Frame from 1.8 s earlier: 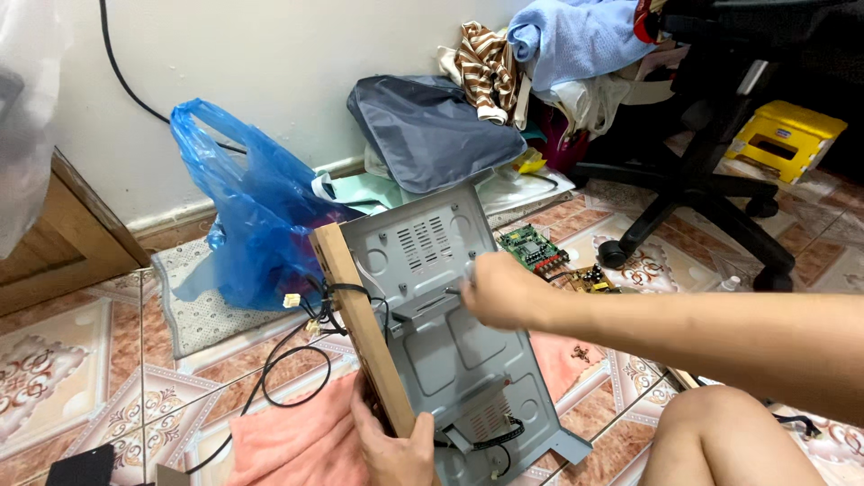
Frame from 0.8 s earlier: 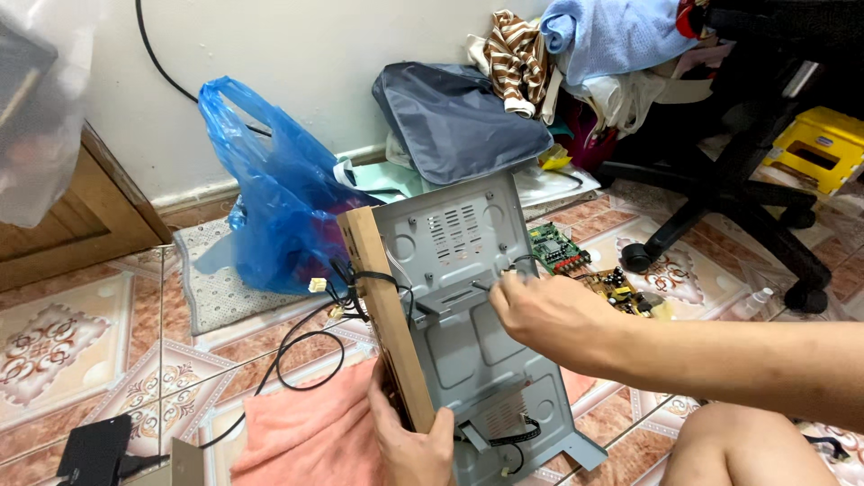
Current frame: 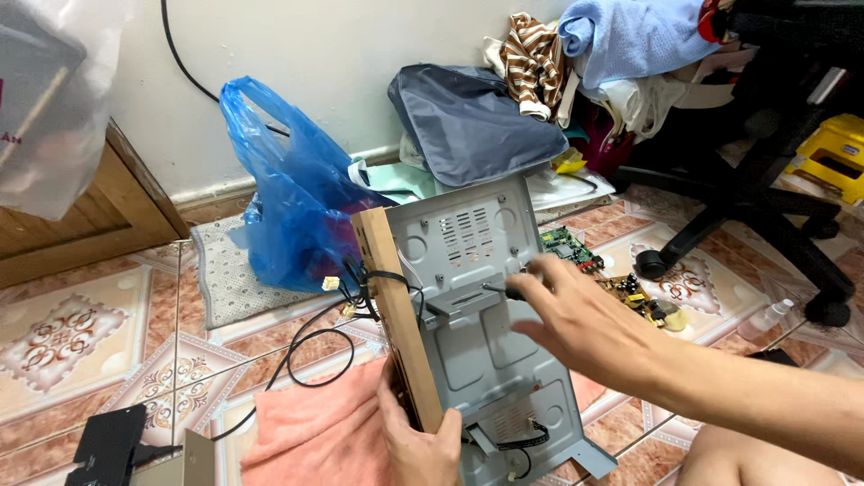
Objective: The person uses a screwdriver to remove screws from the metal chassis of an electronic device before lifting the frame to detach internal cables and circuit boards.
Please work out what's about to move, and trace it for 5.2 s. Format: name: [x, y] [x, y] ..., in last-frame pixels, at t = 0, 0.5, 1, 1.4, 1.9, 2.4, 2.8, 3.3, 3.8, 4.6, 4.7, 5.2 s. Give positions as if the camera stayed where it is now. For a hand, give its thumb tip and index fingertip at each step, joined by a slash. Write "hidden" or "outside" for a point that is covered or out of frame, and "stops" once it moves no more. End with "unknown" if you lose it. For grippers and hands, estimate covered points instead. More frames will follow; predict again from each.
black-handled screwdriver: [510, 292] [515, 292] [513, 288] [499, 351] [480, 353] [527, 293] [518, 293] [501, 293] [515, 291] [506, 295] [517, 297] [616, 451]
left hand: [446, 414]/[389, 358] [448, 414]/[391, 359] [448, 413]/[389, 360] [448, 414]/[390, 358] [446, 418]/[390, 360] [446, 416]/[388, 363] [445, 418]/[388, 363] [445, 418]/[389, 361] [450, 417]/[394, 358] [450, 419]/[390, 359] [449, 419]/[388, 360] [428, 406]/[386, 362]
right hand: [523, 317]/[513, 280] [527, 329]/[520, 279] [541, 305]/[529, 292] [533, 345]/[543, 329] [500, 376]/[507, 364] [557, 311]/[546, 281] [542, 309]/[532, 285] [517, 316]/[524, 314] [510, 297]/[544, 304] [511, 286]/[531, 329] [523, 291]/[533, 329] [611, 469]/[617, 454]

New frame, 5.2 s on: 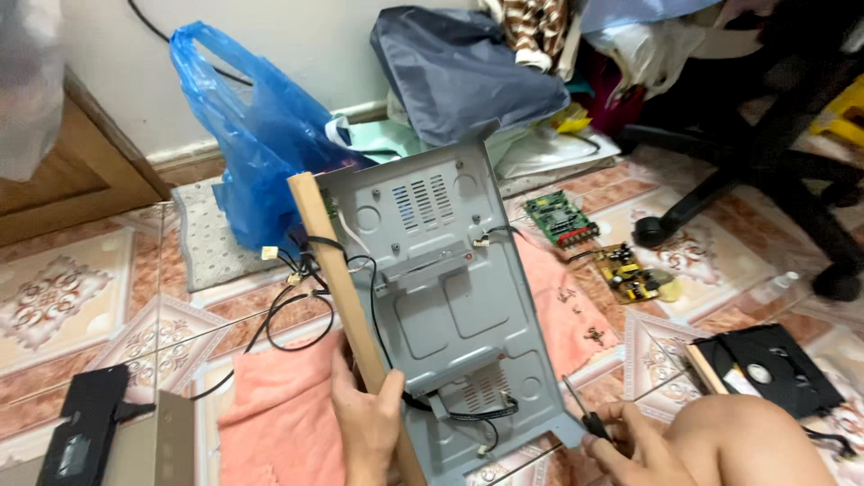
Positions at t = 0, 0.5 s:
gray metal device chassis with gold front panel: [435, 313] [418, 333]
black-handled screwdriver: [590, 420] [569, 402]
left hand: [392, 373]/[354, 327] [372, 387]/[359, 373]
right hand: [585, 436]/[593, 421] [579, 413]/[545, 376]

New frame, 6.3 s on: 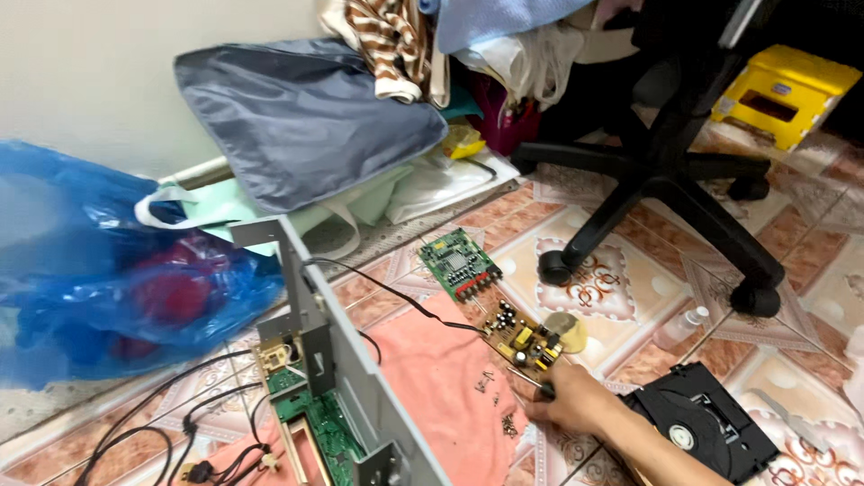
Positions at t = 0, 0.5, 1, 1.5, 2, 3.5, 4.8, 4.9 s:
gray metal device chassis with gold front panel: hidden hidden [373, 389] [410, 384] [404, 405] [420, 397] hidden hidden
black-handled screwdriver: [543, 386] [555, 403] [573, 411] [452, 356] [472, 353] [526, 438] [584, 463] [582, 469]
pink towel: [425, 392] [425, 392] [425, 392] [425, 392] [425, 392] outside outside outside
right hand: [529, 410]/[547, 403] [551, 430]/[566, 426] [573, 442]/[582, 433] [415, 372]/[455, 375] [455, 381]/[495, 393] [497, 445]/[512, 450] outside/[557, 450] outside/[543, 438]

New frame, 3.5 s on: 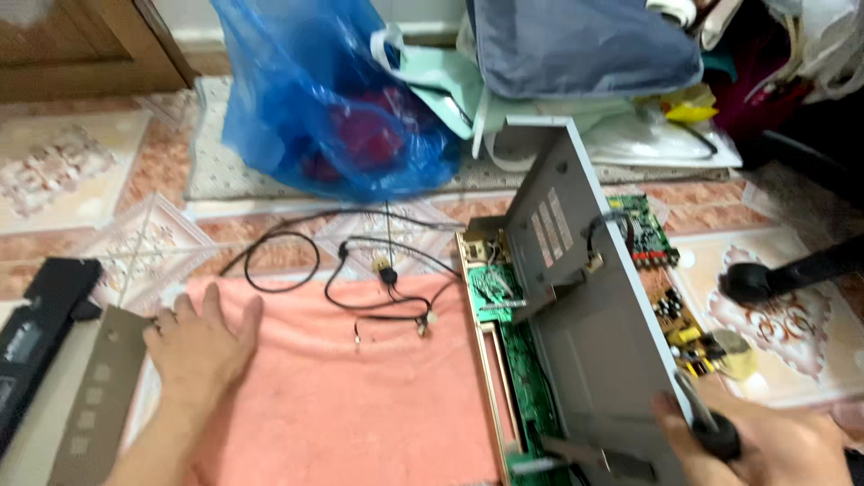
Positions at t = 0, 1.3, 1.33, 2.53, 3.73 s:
gray metal device chassis with gold front panel: [587, 331] hidden hidden [603, 344] [605, 344]
black-handled screwdriver: [709, 425] [795, 485] outside [756, 347] [746, 354]
right hand: [668, 415]/[680, 428] outside/[762, 456] outside/[758, 437] [715, 338]/[732, 393] [703, 345]/[721, 363]

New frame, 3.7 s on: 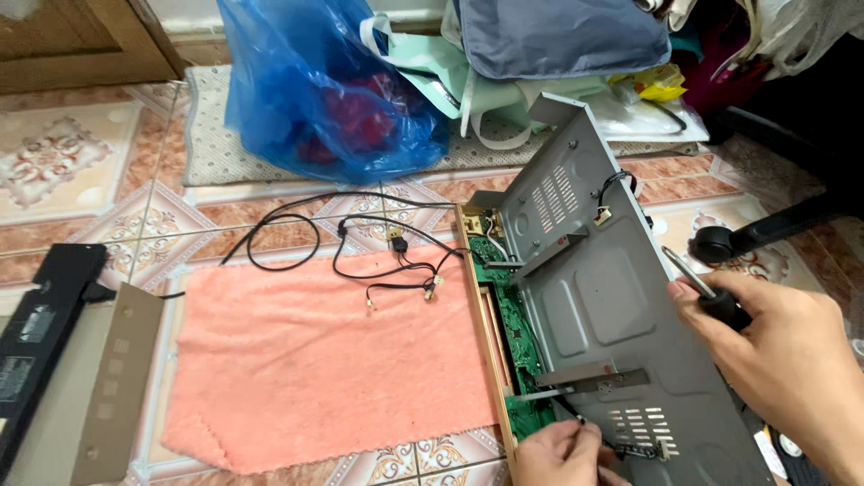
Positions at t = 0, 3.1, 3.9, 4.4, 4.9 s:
gray metal device chassis with gold front panel: [594, 304] [574, 318] [572, 316] [561, 318] [561, 318]
black-handled screwdriver: [714, 300] hidden hidden outside outside
left hand: [594, 426]/[589, 427] [511, 471]/[497, 451] [514, 436]/[495, 413] [494, 465]/[482, 433] [491, 457]/[471, 433]

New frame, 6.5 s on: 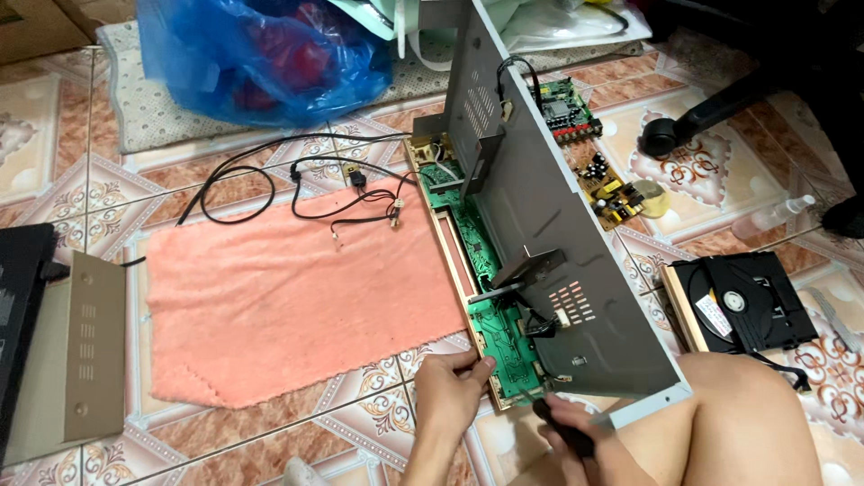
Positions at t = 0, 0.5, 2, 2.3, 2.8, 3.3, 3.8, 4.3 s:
black-handled screwdriver: [553, 421] [552, 457] [537, 433] [543, 431] [543, 436] [525, 439] [542, 407] hidden
left hand: [494, 359]/[480, 353] [488, 361]/[486, 367] [483, 355]/[483, 357] [486, 355]/[484, 357] [485, 355]/[485, 357] [485, 356]/[484, 358] [488, 352]/[488, 355] [520, 409]/[534, 348]
right hand: [550, 430]/[557, 408] [567, 482]/[558, 446] [538, 428]/[528, 418] [543, 414]/[531, 410] [536, 436]/[528, 426] [518, 474]/[519, 473] [531, 412]/[547, 388] [525, 407]/[519, 394]

